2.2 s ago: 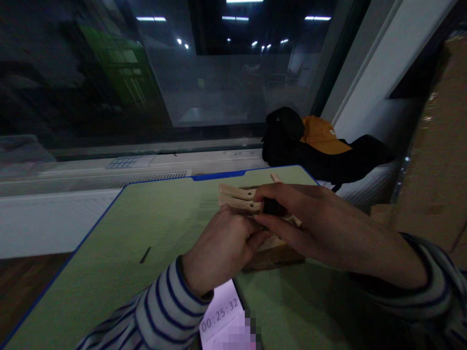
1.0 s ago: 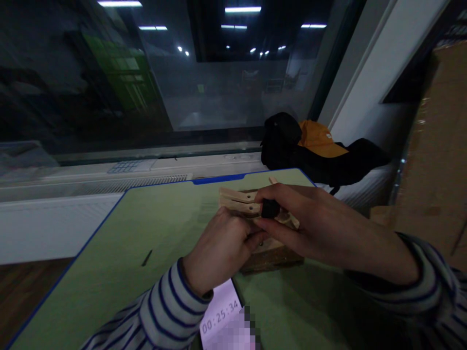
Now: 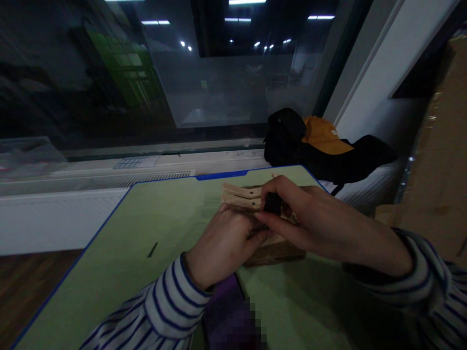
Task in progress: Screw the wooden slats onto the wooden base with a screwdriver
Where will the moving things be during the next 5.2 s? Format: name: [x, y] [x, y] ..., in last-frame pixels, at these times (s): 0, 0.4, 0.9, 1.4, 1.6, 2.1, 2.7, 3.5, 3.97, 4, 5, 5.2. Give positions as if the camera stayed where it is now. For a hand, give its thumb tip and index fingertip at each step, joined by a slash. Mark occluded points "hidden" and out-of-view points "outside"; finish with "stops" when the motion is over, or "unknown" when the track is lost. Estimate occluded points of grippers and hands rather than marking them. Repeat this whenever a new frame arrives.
left hand: [270, 228]/[269, 233] [227, 292]/[206, 295] [224, 290]/[210, 263] [234, 293]/[226, 274] [224, 269]/[218, 252] [269, 225]/[267, 234] [273, 228]/[275, 239] [272, 228]/[276, 237] [271, 229]/[278, 225] [270, 229]/[279, 221] [268, 228]/[273, 234] [271, 227]/[271, 234]
right hand: [264, 217]/[262, 204] [262, 215]/[263, 202] [262, 215]/[264, 203] [261, 215]/[263, 203] [262, 216]/[264, 203] [264, 215]/[264, 208] [265, 213]/[266, 208] [264, 214]/[264, 208] [266, 214]/[258, 194] [266, 215]/[256, 191] [267, 214]/[246, 192] [264, 213]/[246, 190]

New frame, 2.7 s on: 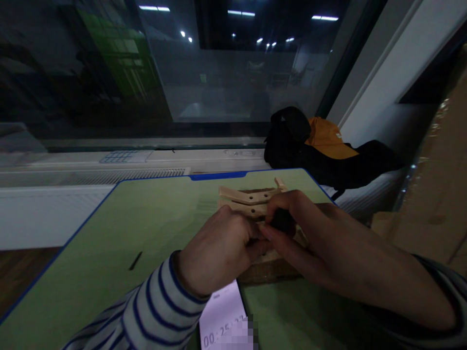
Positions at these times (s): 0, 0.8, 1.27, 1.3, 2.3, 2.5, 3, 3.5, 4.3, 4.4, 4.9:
left hand: [276, 243]/[278, 256] [275, 244]/[278, 253] [273, 244]/[280, 239] [272, 244]/[282, 234] [270, 242]/[274, 249] [273, 241]/[272, 249] [267, 239]/[274, 242] [265, 239]/[274, 238] [269, 240]/[275, 241] [268, 241]/[274, 242] [273, 240]/[283, 228]
right hand: [269, 229]/[271, 224] [268, 231]/[269, 224] [270, 231]/[262, 206] [270, 232]/[259, 202] [272, 232]/[248, 203] [268, 230]/[248, 200] [267, 234]/[251, 207] [266, 238]/[249, 198] [267, 231]/[245, 198] [265, 231]/[247, 202] [267, 234]/[252, 200]

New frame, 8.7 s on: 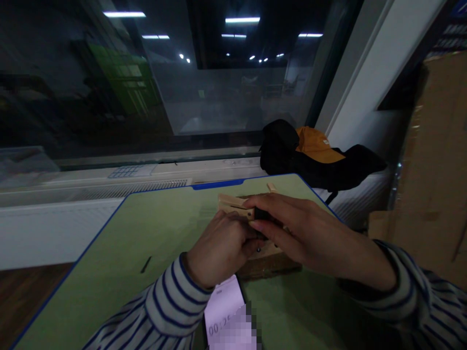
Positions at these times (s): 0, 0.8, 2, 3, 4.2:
left hand: [265, 238]/[265, 242] [258, 240]/[261, 246] [259, 242]/[264, 242] [262, 240]/[268, 230] [262, 242]/[272, 241]

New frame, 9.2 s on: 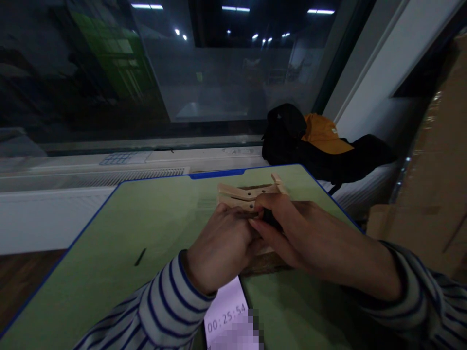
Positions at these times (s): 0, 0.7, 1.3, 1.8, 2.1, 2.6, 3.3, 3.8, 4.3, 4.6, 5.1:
black-handled screwdriver: [268, 216] [269, 216] [269, 217] [269, 217] [270, 216] [270, 215] [271, 215] [272, 217] [280, 223] [283, 223] [291, 221]
left hand: [271, 237]/[274, 238] [234, 253]/[235, 239] [234, 259]/[237, 252] [234, 257]/[238, 248] [234, 257]/[238, 248] [234, 259]/[237, 249] [233, 258]/[237, 248] [235, 259]/[236, 244] [234, 256]/[232, 238] [232, 254]/[232, 238] [232, 255]/[232, 243]
right hand: [258, 225]/[254, 215] [259, 225]/[256, 214] [260, 224]/[254, 213] [257, 225]/[257, 215] [258, 223]/[256, 215] [258, 223]/[257, 214] [260, 223]/[258, 214] [264, 231]/[249, 195] [271, 242]/[266, 206] [270, 240]/[268, 231] [274, 240]/[272, 233]

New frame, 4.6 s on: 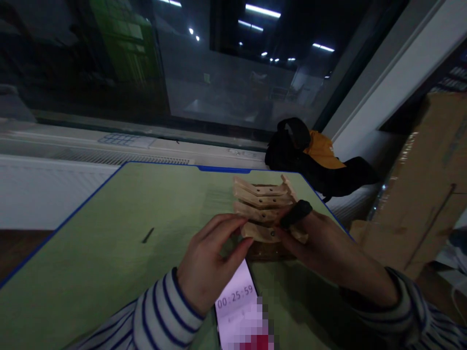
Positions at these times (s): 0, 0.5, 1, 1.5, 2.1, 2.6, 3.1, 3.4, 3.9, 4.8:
black-handled screwdriver: [293, 215] [301, 214] [299, 215] [297, 216] [295, 217] [294, 214] [287, 209] [289, 208] [293, 205] [299, 200]
left hand: [246, 237]/[249, 223] [247, 238]/[249, 227] [243, 240]/[247, 229] [243, 241]/[246, 228] [241, 239]/[246, 227] [241, 238]/[247, 227] [263, 217]/[266, 209] [295, 219]/[294, 210] [299, 218]/[296, 213] [295, 216]/[294, 214]
right hand: [280, 229]/[278, 221] [283, 230]/[282, 224] [282, 229]/[281, 223] [283, 231]/[280, 223] [283, 230]/[279, 207] [284, 227]/[275, 206] [281, 224]/[268, 209] [282, 224]/[274, 214] [331, 199]/[314, 173] [300, 203]/[281, 201]

